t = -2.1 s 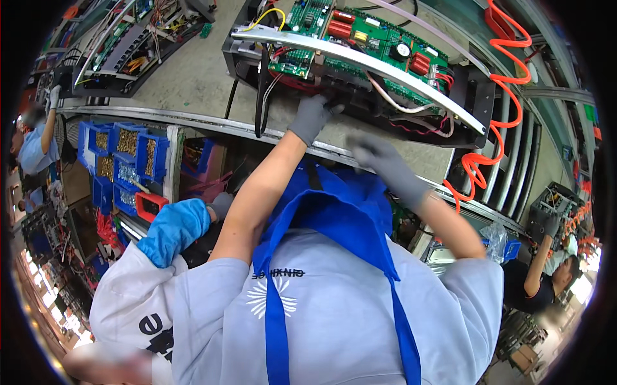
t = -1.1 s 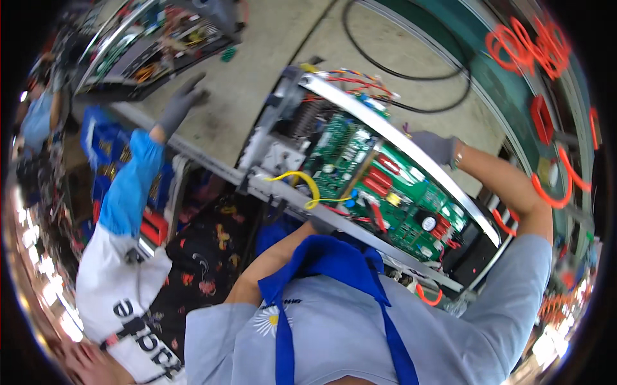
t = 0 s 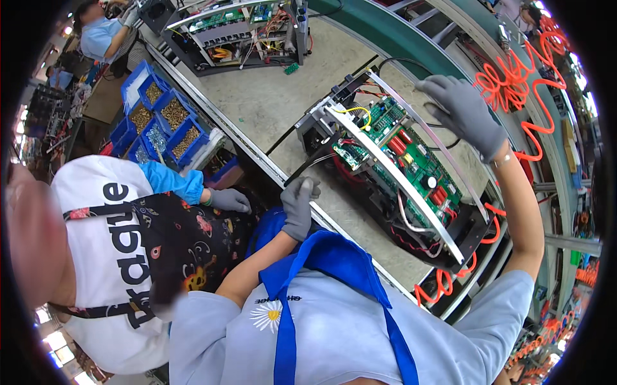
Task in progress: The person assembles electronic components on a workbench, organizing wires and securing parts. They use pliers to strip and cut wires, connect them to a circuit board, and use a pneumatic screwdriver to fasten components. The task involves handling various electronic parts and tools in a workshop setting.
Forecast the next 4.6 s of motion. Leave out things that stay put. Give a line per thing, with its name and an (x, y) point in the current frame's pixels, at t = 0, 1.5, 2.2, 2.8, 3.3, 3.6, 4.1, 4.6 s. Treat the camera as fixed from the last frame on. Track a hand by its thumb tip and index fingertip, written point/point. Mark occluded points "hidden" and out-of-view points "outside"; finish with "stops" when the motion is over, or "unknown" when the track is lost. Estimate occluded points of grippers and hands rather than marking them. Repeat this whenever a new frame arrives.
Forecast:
welder chassis with gray control panel: (395, 168) (392, 145) (390, 144) (347, 117) (295, 73) stops
left hand: (312, 183)/(318, 185) (312, 103)/(317, 99) (160, 100)/(167, 99) (198, 74)/(205, 77) (190, 51)/(179, 52) (187, 57)/(185, 59) (191, 58)/(192, 58) (187, 63)/(187, 62)
right hand: (432, 107)/(423, 87) (464, 191)/(464, 191) (480, 192)/(477, 189) (438, 88)/(433, 71) (284, 23)/outside (289, 27)/(297, 25) (308, 34)/(317, 33) (305, 40)/(315, 40)

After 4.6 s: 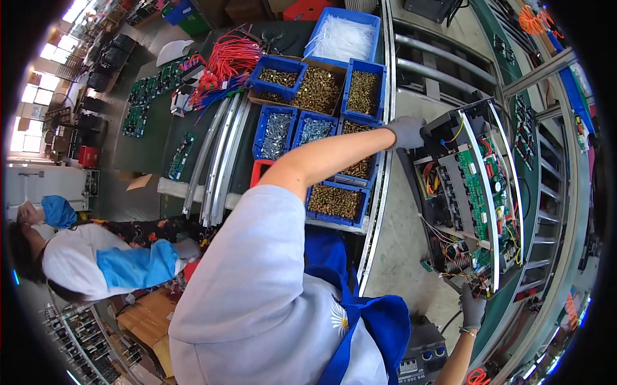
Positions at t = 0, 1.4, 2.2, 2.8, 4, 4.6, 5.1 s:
open welder chassis with loose wires: (468, 197) (453, 226) stops
green-handled pliers: hidden hidden (362, 288) (399, 295) (394, 291) stops
thick black cable: hidden hidden hidden (416, 185) (427, 226) (409, 211) (415, 207)
left hand: (421, 144)/(420, 131) (261, 39)/(259, 40) (377, 293)/(355, 289) (416, 231)/(427, 224) (420, 281)/(418, 281) (405, 267)/(409, 266) (438, 256)/(440, 251)
right hand: (467, 286)/(467, 292) (337, 242)/(346, 247) (350, 292)/(382, 287) (397, 283)/(414, 290) (421, 274)/(439, 288) (432, 276)/(435, 275) (421, 279)/(427, 279)

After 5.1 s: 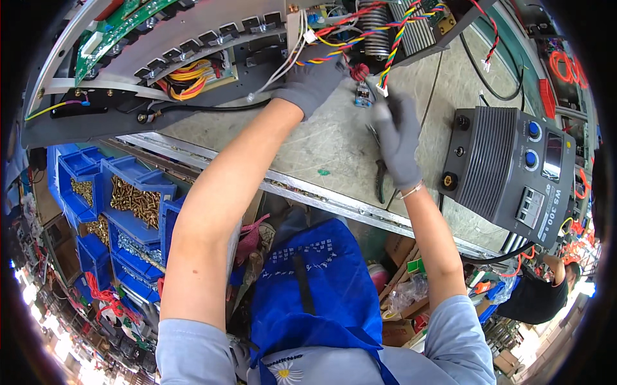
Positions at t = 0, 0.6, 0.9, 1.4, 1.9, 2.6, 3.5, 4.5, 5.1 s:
small circuit board with red coil: (362, 91) (368, 91) (374, 84) (377, 87) (378, 85) (395, 80) hidden hidden hidden
thick black cable: (231, 108) (232, 108) (233, 106) (236, 108) (231, 103) (239, 83) (254, 97) (206, 204) (200, 229)
left hand: (347, 63)/(341, 57) (357, 60)/(341, 56) (358, 61)/(345, 54) (358, 58)/(351, 57) (356, 61)/(355, 62) (380, 59)/(374, 53) (366, 60)/(361, 47) (333, 167)/(327, 161) (296, 191)/(290, 186)
right hand: (378, 108)/(383, 94) (376, 68)/(396, 58) (381, 64)/(396, 56) (384, 64)/(393, 55) (383, 72)/(398, 52) (392, 71)/(400, 55) (391, 66)/(398, 50) (394, 41)/(404, 30) (386, 31)/(397, 21)

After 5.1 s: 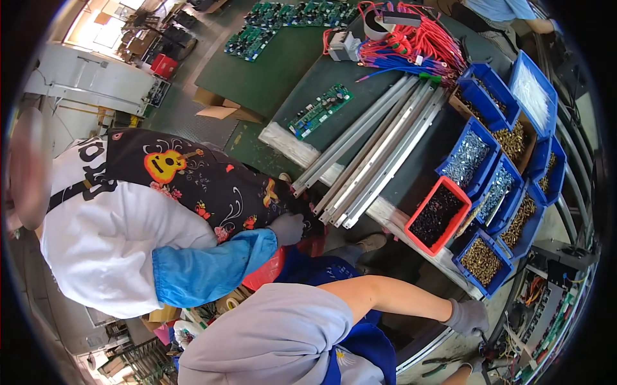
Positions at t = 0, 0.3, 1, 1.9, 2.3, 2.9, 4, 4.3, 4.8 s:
small circuit board with red coil: hidden hidden hidden (472, 342) (474, 339) (476, 339) (485, 343) (487, 345) (482, 356)
thick black cable: (503, 310) (503, 312) (501, 288) (494, 288) (497, 289) (503, 282) (502, 280) stops
left hand: (476, 337)/(476, 331) (472, 332)/(473, 327) (465, 343)/(465, 339) (453, 342)/(455, 341) (473, 341)/(474, 340) (493, 341)/(496, 337) stops

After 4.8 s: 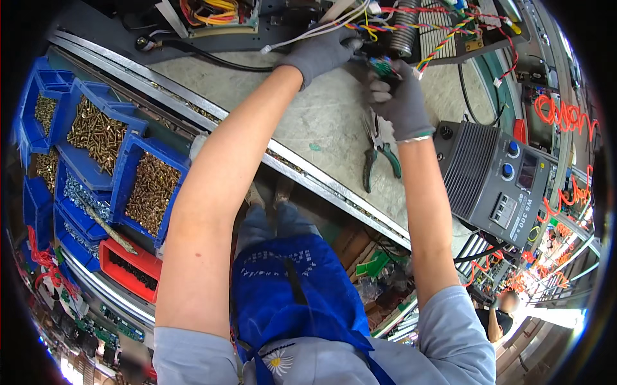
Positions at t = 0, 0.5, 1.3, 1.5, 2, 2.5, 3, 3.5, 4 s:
small circuit board with red coil: (383, 67) (380, 79) (375, 84) (375, 85) (376, 87) (370, 86) stops
thick black cable: (227, 64) (239, 59) (235, 55) (237, 55) (234, 55) (232, 57) (239, 55) stops
right hand: (390, 62)/(376, 61) (384, 64)/(379, 69) (393, 72)/(391, 77) (387, 74)/(396, 78) (377, 52)/(402, 50) (381, 58)/(399, 50) stops

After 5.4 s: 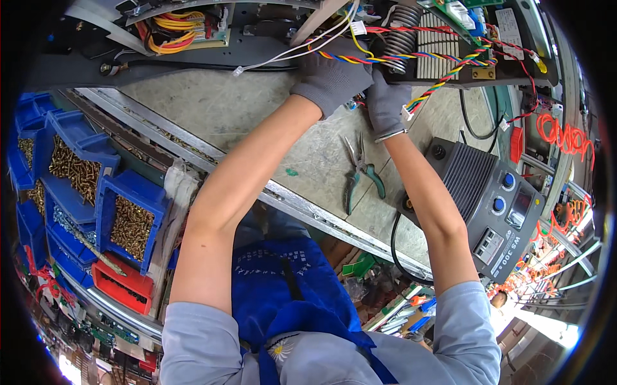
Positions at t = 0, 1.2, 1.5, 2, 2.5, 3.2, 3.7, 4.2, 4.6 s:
small circuit board with red coil: (356, 101) (354, 96) (354, 95) (355, 91) (358, 95) (354, 93) (341, 88) (332, 58) (339, 58)
thick black cable: (217, 66) (218, 57) (211, 54) (215, 50) (214, 49) (214, 56) (209, 61) (209, 53) (239, 55)
left hand: (367, 63)/(358, 61) (368, 59)/(361, 57) (370, 59)/(362, 57) (366, 51)/(360, 48) (373, 60)/(366, 51) (358, 55)/(352, 48) (352, 55)/(355, 44) (333, 45)/(331, 37) (349, 48)/(347, 33)
right hand: (372, 71)/(385, 62) (370, 61)/(379, 56) (372, 63)/(384, 57) (371, 60)/(392, 59) (373, 59)/(391, 57) (369, 57)/(385, 56) (361, 71)/(375, 83) (308, 109)/(315, 95) (360, 131)/(370, 116)

